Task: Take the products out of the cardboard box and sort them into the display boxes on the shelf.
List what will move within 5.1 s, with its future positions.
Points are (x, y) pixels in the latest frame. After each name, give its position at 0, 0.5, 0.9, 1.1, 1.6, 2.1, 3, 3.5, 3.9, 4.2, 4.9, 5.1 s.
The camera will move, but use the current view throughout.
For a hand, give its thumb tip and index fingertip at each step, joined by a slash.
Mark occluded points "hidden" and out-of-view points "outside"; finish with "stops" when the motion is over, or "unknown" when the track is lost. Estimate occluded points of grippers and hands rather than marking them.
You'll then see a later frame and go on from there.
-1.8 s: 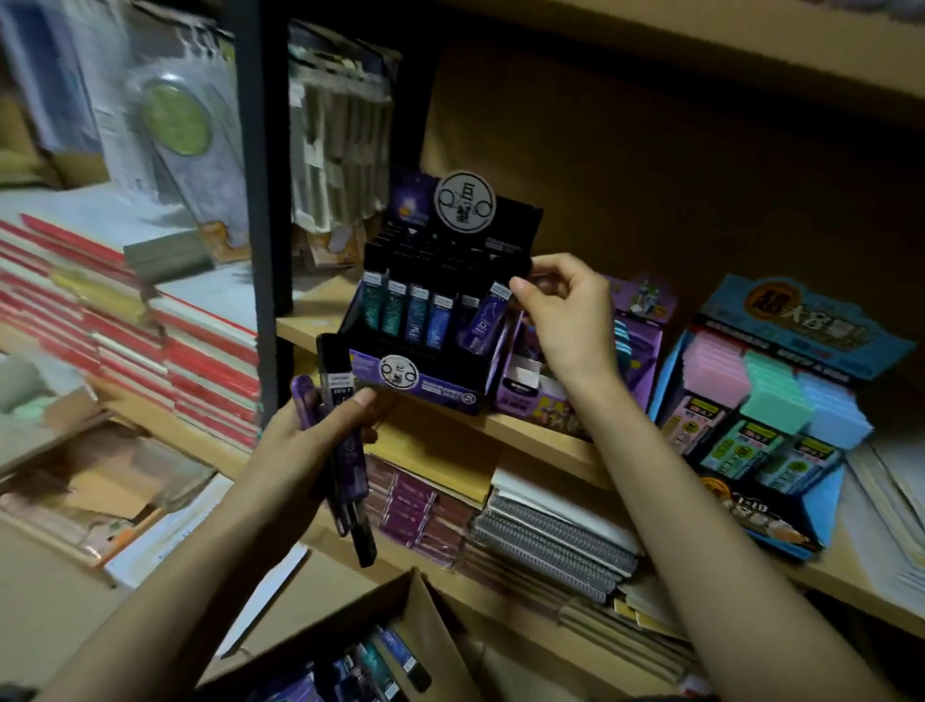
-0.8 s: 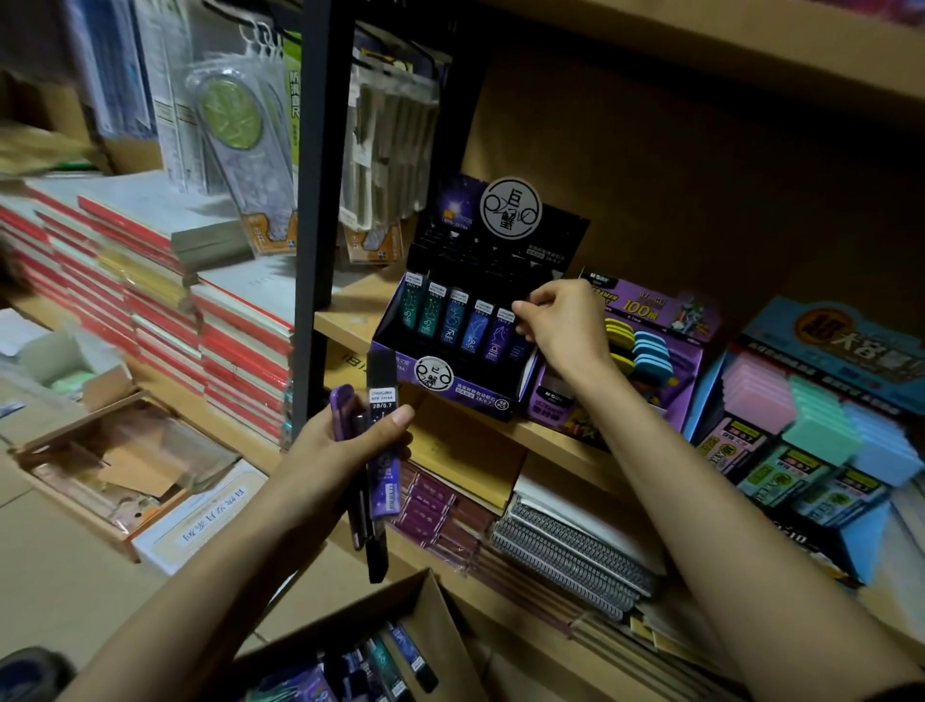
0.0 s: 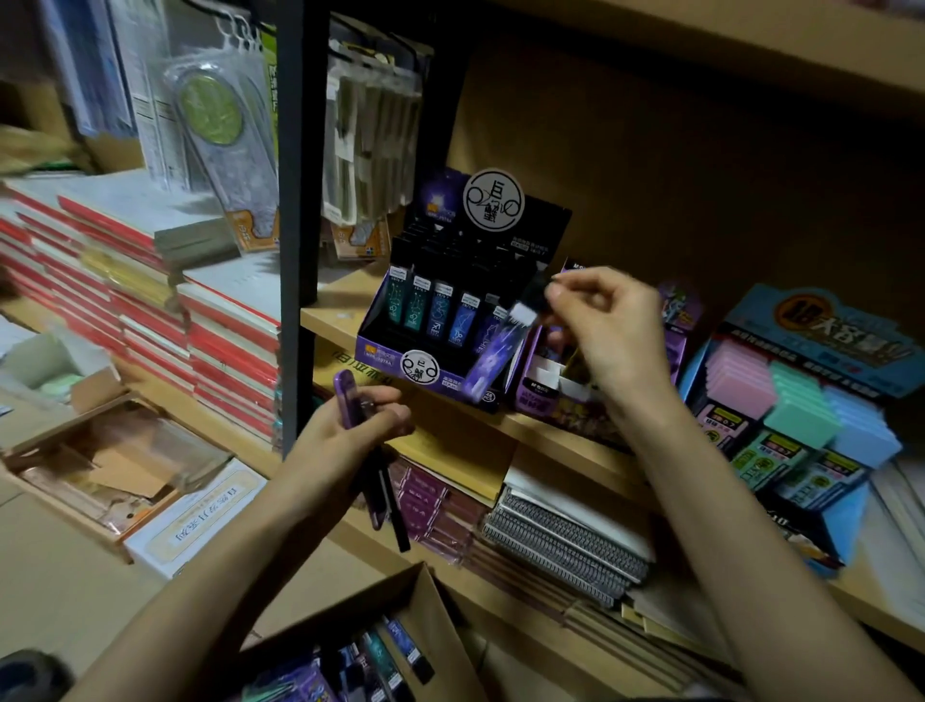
slim purple lead tube with black cap: (500, 352) (517, 327) (510, 333) stops
slim dark red lead tube: (387, 489) (380, 466) (378, 461) (387, 451) (390, 431) (434, 413) (398, 295) stops
wide purple lead case: (360, 441) (344, 423) (344, 426) (353, 431) (350, 430) (352, 453) (338, 407) (345, 405) (447, 462) (628, 418) (653, 359) (648, 367)
left hand: (412, 411)/(408, 393) (379, 404)/(400, 391) (380, 384)/(403, 380) (388, 390)/(408, 378) (378, 378)/(402, 362) (410, 418)/(407, 416) (338, 379)/(341, 361) (345, 377)/(351, 355) (459, 443)/(451, 416) (552, 463)/(548, 427) (547, 415)/(562, 378) (549, 415)/(563, 383)
right hand: (551, 287)/(548, 278) (552, 272)/(552, 257) (536, 291)/(533, 283) (529, 285)/(529, 279) (407, 470)/(399, 467) (473, 418)/(482, 399) (396, 265)/(407, 241) (403, 251)/(409, 234) (478, 422)/(475, 408) (663, 387)/(673, 377) (677, 330)/(684, 308) (668, 344)/(676, 328)

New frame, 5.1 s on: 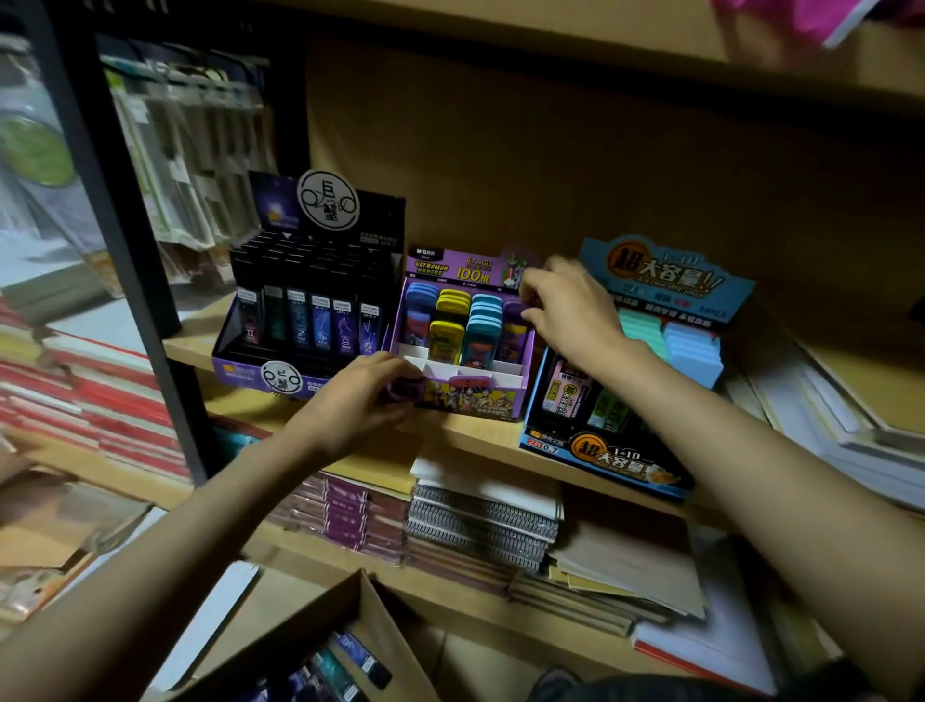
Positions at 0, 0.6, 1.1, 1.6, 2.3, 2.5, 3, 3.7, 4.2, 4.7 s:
red lead case with blue cap: hidden hidden outside outside outside outside outside (276, 696) (315, 491) (472, 343)
slim turquoise lead tube: hidden hidden outside outside outside outside outside (248, 700) (280, 489) (316, 414)
red lead case with blue cap: hidden hidden outside outside outside outside outside outside (272, 518) (309, 447)
lead case with pink cap: hidden hidden hidden outside outside outside outside outside (248, 493) (282, 428)
left hand: (411, 400)/(423, 366) outside/(261, 680) outside outside outside outside outside outside/(271, 683) (290, 492)/(301, 477) (318, 418)/(328, 412)
right hand: (522, 310)/(527, 294) (397, 612)/(403, 595) outside outside outside outside outside (284, 652)/(290, 660) (343, 445)/(343, 447) (495, 314)/(495, 305)

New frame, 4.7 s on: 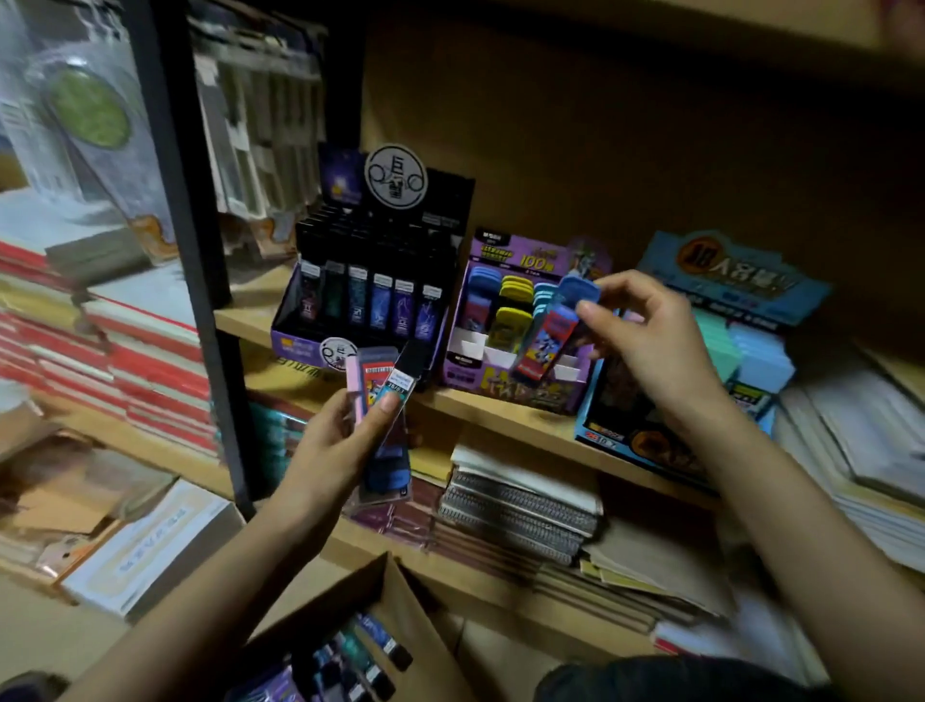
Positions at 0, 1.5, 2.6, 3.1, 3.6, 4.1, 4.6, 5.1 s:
red lead case with blue cap: (554, 331) (474, 298) stops
slim turquoise lead tube: (392, 394) (383, 379) (332, 285) (325, 295) stops
red lead case with blue cap: (382, 427) (375, 406) (237, 419) (220, 414) (243, 413) (333, 432) (416, 425) (488, 301)
lead case with pink cap: (356, 405) (345, 383) (199, 386) (178, 381) (198, 382) (284, 421) (381, 453) (361, 447)
left hand: (393, 398)/(400, 393) (381, 376)/(392, 370) (212, 370)/(253, 375) (189, 366)/(231, 367) (214, 364)/(255, 362) (316, 409)/(305, 372) (419, 469)/(409, 426) (365, 414)/(380, 401)
right hand: (577, 303)/(583, 293) (471, 262)/(476, 253) (339, 239)/(343, 214) (334, 257)/(335, 239) (309, 326)/(313, 327) (363, 445)/(357, 453) (444, 390)/(443, 379) (517, 269)/(516, 252)

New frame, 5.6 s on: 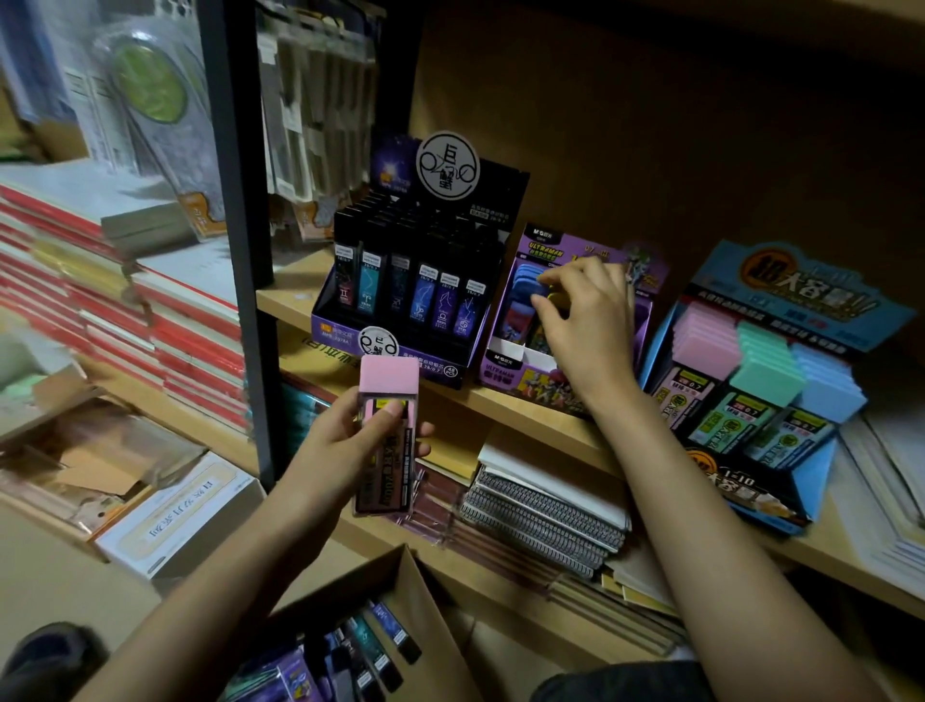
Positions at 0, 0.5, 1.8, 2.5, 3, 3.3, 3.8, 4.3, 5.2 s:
lead case with pink cap: (387, 434) (434, 446) (687, 395) stops
slim blue lead tube: (393, 630) (393, 630) (393, 630) (393, 630) (393, 630) (377, 611) (377, 650) (389, 676) outside
slim dark green lead tube: (370, 648) (370, 648) (370, 648) (370, 648) (370, 648) (370, 648) (362, 662) (372, 681) (382, 688)
left hand: (393, 399)/(409, 383) (451, 420)/(468, 398) (579, 418)/(583, 367) (360, 652)/(362, 630) outside (280, 695)/(249, 655) outside/(271, 683) outside outside
right hand: (534, 294)/(545, 276) (477, 387)/(469, 383) (736, 375)/(741, 367) (516, 582)/(511, 564) outside/(388, 701) (370, 652)/(379, 618) (347, 696)/(368, 646) outside/(399, 668) outside

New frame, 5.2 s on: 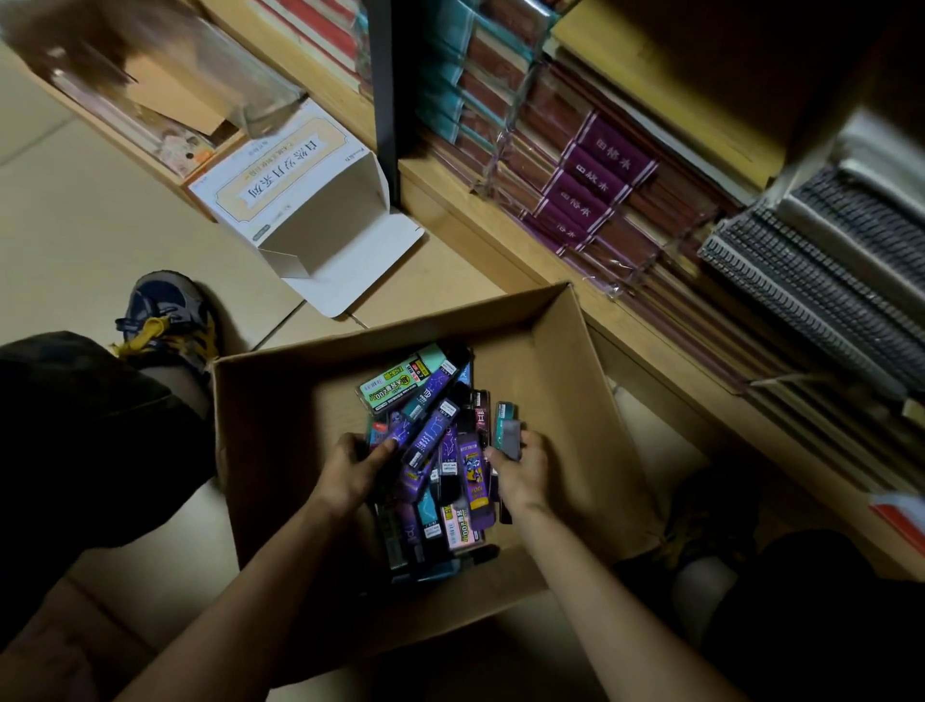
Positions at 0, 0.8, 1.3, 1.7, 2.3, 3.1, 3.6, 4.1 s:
slim blue lead tube: (509, 439) (508, 441) (582, 430) (872, 290) outside hidden hidden hidden
slim dark green lead tube: (506, 420) (486, 410) (533, 366) (600, 303) (893, 26) hidden hidden hidden
slim purple lead tube with black cap: (393, 439) (459, 461) (523, 352) (752, 111) outside hidden hidden hidden
wide lead case with turquoise cap: (377, 439) (445, 426) (483, 358) (762, 26) hidden hidden hidden hidden
left hand: (391, 439)/(378, 442) (472, 445)/(475, 440) (548, 359)/(519, 348) (875, 128)/(687, 118) unknown
right hand: (488, 452)/(507, 436) (486, 473)/(492, 434) (558, 439)/(564, 401) outside/(886, 276) outside unknown

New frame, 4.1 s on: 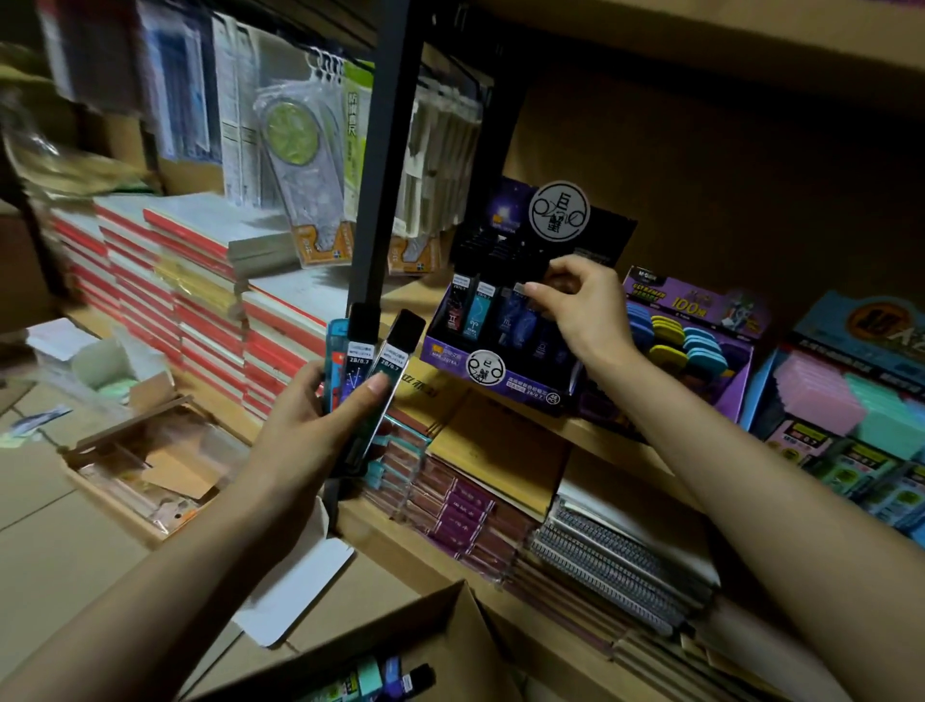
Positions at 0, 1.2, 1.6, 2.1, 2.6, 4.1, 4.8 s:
slim dark green lead tube: (379, 388) (438, 410) (558, 296) (526, 325) stops
slim purple lead tube with black cap: (357, 369) (422, 393) (398, 416) (400, 415) (423, 420) (551, 329) (546, 340)
wide lead case with turquoise cap: (337, 372) (405, 392) (380, 401) (381, 398) (405, 403) (408, 409) (441, 412)
left hand: (377, 382)/(369, 359) (435, 395)/(435, 384) (391, 380)/(405, 388) (387, 375)/(408, 383) (412, 381)/(429, 385) (420, 383)/(429, 372) (454, 392)/(464, 380)
right hand: (524, 282)/(532, 273) (457, 369)/(454, 374) (594, 257)/(593, 257) (534, 288)/(537, 282) (527, 299)/(538, 317) (581, 292)/(574, 291) (553, 309)/(563, 347)

